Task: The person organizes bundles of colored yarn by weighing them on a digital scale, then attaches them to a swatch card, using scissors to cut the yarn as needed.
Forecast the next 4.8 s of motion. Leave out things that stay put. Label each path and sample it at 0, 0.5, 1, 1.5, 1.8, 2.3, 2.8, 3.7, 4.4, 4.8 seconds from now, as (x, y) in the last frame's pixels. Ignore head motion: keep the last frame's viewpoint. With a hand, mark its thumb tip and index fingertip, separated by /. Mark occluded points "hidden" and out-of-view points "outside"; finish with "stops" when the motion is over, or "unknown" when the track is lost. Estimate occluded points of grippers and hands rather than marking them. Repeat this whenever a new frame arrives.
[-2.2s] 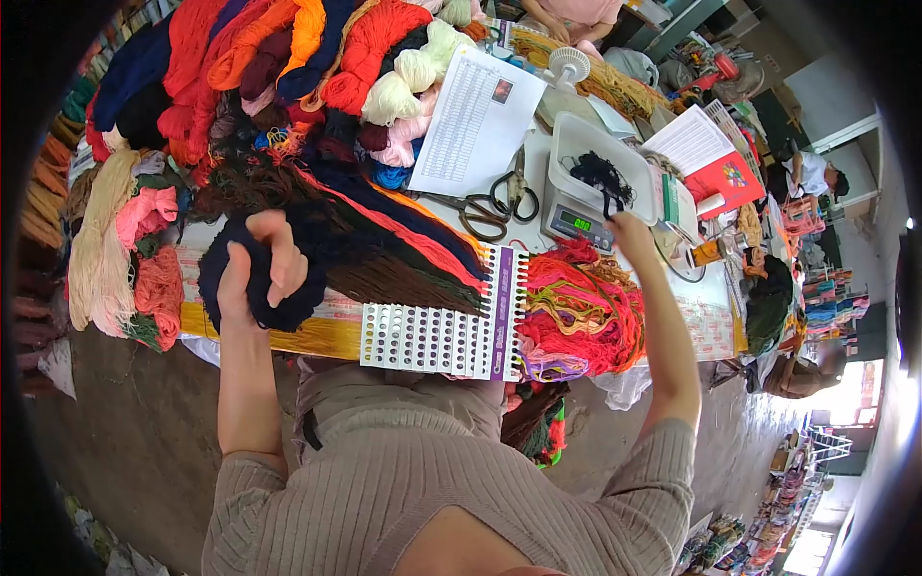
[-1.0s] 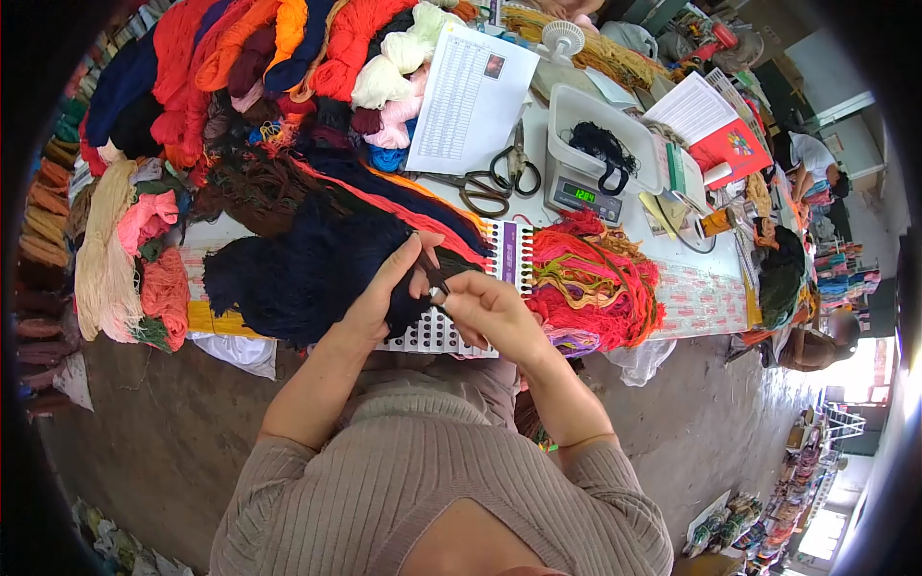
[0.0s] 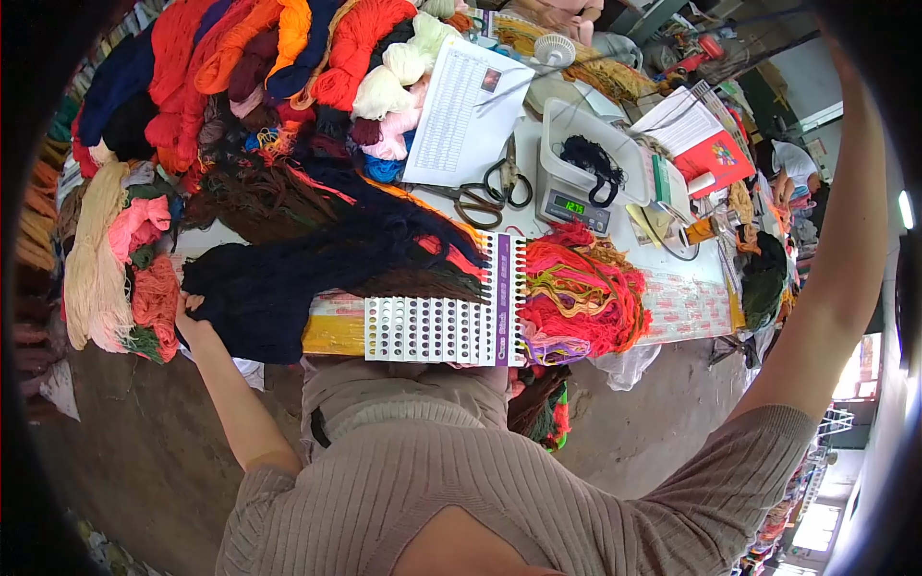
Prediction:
large navy yarn bundle: (267, 292) (265, 290) (264, 294) (320, 296) (312, 297) (296, 299) (291, 283) (290, 298) (285, 310) (290, 309)
small navy yarn bunch: (592, 161) (592, 161) (592, 161) (592, 161) (592, 161) (592, 161) (592, 161) (471, 235) (422, 291) hidden
left hand: (185, 294)/(187, 295) (182, 290)/(185, 288) (155, 315)/(162, 270) (422, 273)/(446, 268) (397, 261)/(426, 269) (397, 249)/(426, 256) (375, 265)/(375, 300) (345, 230)/(400, 205) (344, 233)/(417, 224) (426, 262)/(457, 240)

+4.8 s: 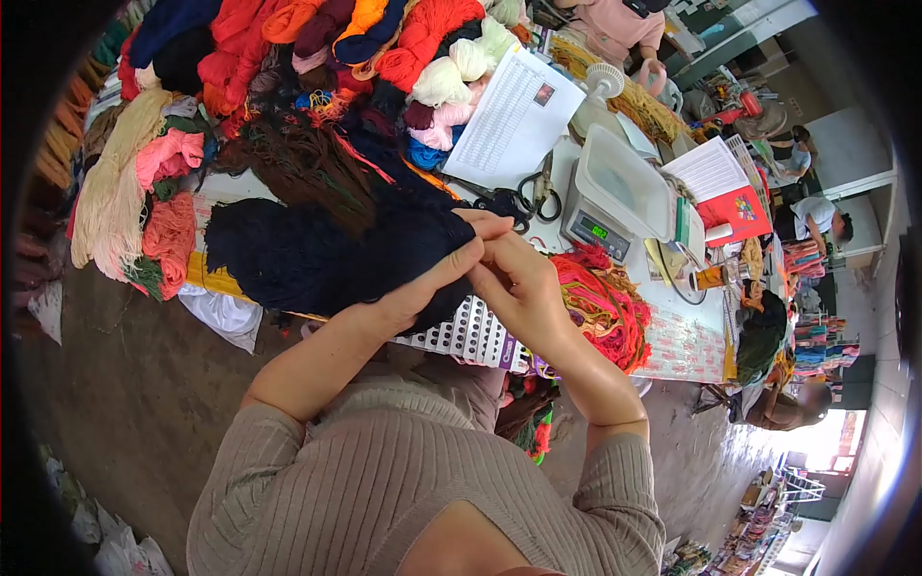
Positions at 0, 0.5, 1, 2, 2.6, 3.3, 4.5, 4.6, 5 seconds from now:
large navy yarn bundle: (329, 259) (338, 255) (339, 253) (273, 197) (272, 193) (287, 203) (288, 191) (278, 188) (224, 174)
small navy yarn bunch: hidden hidden hidden (606, 272) (599, 283) (586, 299) (607, 307) (618, 321) (646, 340)
left hand: (480, 240)/(508, 228) (463, 232)/(487, 203) (478, 246)/(496, 213) (174, 99)/(178, 98) (235, 61)/(232, 67) (363, 156)/(363, 165) (184, 96)/(194, 76) (163, 98)/(169, 79) (185, 18)/(195, 28)
right hand: (472, 269)/(477, 258) (506, 261)/(510, 264) (502, 260)/(494, 260) (739, 340)/(739, 334) (740, 338)/(742, 333) (705, 310)/(699, 307) (730, 377)/(726, 370) (734, 385)/(729, 379) (745, 327)/(737, 341)

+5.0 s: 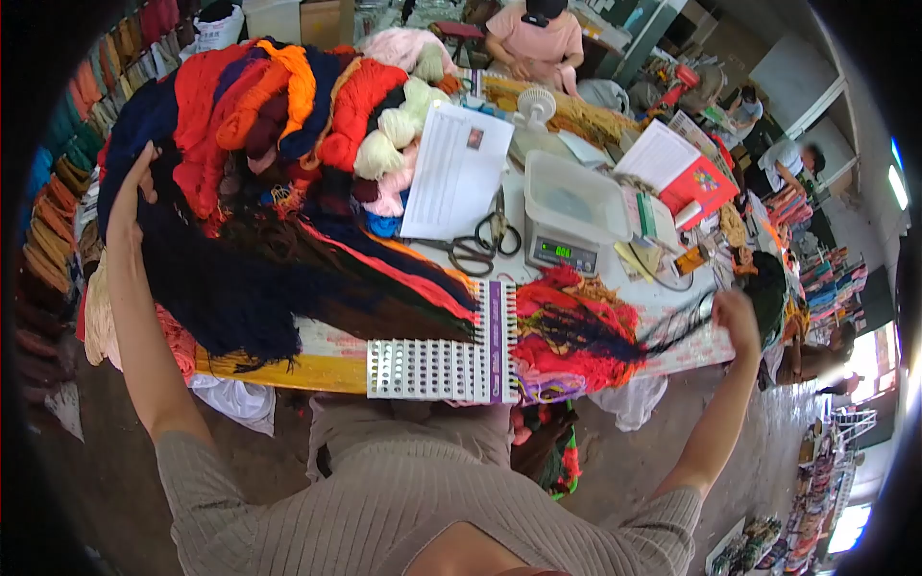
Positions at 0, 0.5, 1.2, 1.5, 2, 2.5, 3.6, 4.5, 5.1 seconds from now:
large navy yarn bundle: (209, 274) (248, 285) (265, 297) (302, 293) (314, 307) (321, 306) (241, 274) (267, 296) (288, 292)
small navy yarn bunch: (627, 340) (668, 133) (577, 206) stops
left hand: (148, 145)/(158, 152) (192, 199)/(209, 163) (247, 238)/(272, 251) (380, 274)/(402, 290) (395, 285)/(420, 291) (402, 308)/(416, 325) (151, 191)/(157, 190) (246, 244)/(256, 252) (339, 266)/(359, 285)
right hand: (723, 293)/(721, 310) (816, 77)/(800, 66) (583, 246)/(589, 241) (492, 302)/(487, 287) (428, 323)/(430, 321) (470, 322)/(461, 333) (738, 231)/(725, 230) (662, 135)/(655, 130) (560, 280)/(557, 271)

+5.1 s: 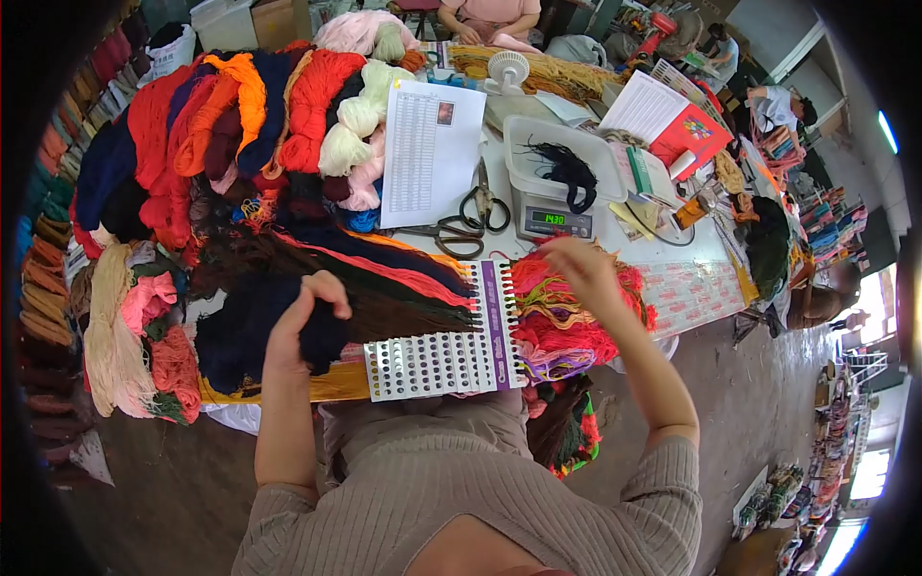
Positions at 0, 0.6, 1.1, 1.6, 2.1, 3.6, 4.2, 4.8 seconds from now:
large navy yarn bundle: (259, 328) (295, 333) (290, 340) (283, 338) (283, 331) (252, 355) (263, 363) (278, 354)
small navy yarn bunch: (568, 170) (568, 170) (568, 170) (568, 170) (569, 170) (432, 295) (411, 304) hidden
left hand: (306, 290)/(332, 305) (392, 306)/(419, 311) (379, 290)/(410, 297) (376, 286)/(407, 293) (223, 317)/(251, 257) (347, 308)/(362, 315) (316, 305)/(378, 274) (365, 307)/(409, 291)
right hand: (554, 259)/(550, 249) (411, 330)/(414, 328) (447, 307)/(440, 317) (437, 322)/(432, 325) (573, 221)/(580, 206) (505, 229)/(492, 241) (419, 270)/(416, 265) (404, 331)/(401, 319)

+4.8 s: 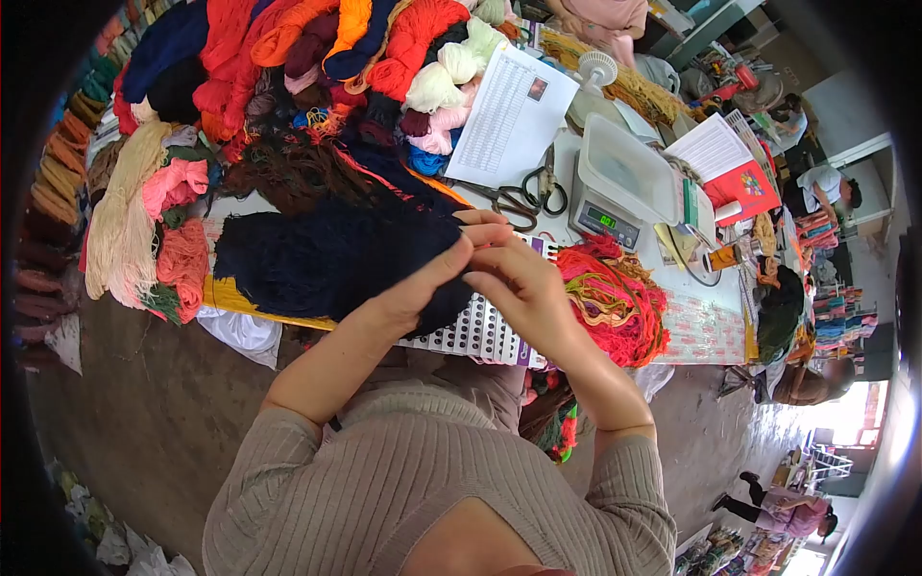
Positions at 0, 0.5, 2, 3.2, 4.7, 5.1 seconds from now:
large navy yarn bundle: (339, 262) (345, 258) (231, 215) (302, 223) (323, 243) (302, 245)
small navy yarn bunch: hidden hidden (641, 316) (626, 178) stops
left hand: (460, 237)/(500, 237) (460, 230)/(485, 217) (120, 131)/(139, 97) (347, 192)/(382, 210) (443, 242)/(460, 257) (242, 226)/(241, 237)
right hand: (483, 275)/(484, 262) (507, 257)/(500, 260) (758, 294)/(751, 288) (635, 224)/(642, 215) (489, 282)/(482, 291) (749, 67)/(725, 57)

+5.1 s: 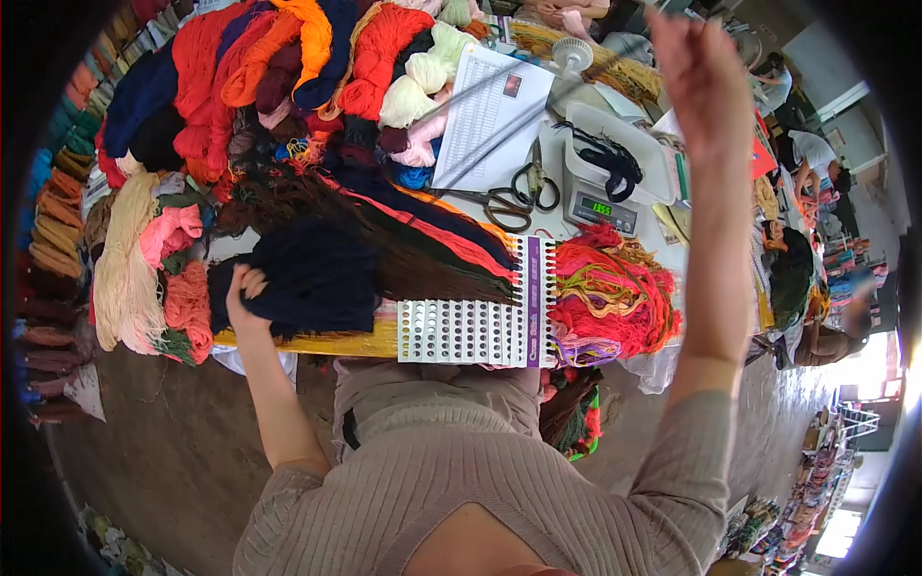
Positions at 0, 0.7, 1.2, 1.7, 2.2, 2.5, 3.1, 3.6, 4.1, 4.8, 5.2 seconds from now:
large navy yarn bundle: (300, 276) (293, 286) (310, 280) (336, 277) (321, 277) (320, 281) (309, 289) (307, 299) (319, 292) (334, 290) (335, 290)
small navy yarn bunch: (611, 161) (611, 161) (611, 161) (611, 161) (611, 161) (615, 164) (454, 297) (442, 294) hidden hidden hidden
left hand: (239, 265)/(239, 277) (223, 284)/(228, 284) (236, 268)/(256, 260) (447, 261)/(470, 271) (335, 252)/(377, 261) (346, 262)/(381, 270) (365, 245)/(429, 221) (366, 239)/(437, 222) (451, 273)/(480, 247) (451, 259)/(480, 248) (441, 251)/(474, 252)
right hand: (716, 30)/(689, 24) (742, 68)/(734, 60) (622, 216)/(621, 208) (461, 289)/(461, 284) (594, 228)/(597, 220) (609, 205)/(622, 199) (481, 282)/(480, 296) (473, 317)/(472, 309) (461, 294)/(464, 281) (467, 292)/(467, 267) (486, 276)/(483, 279)

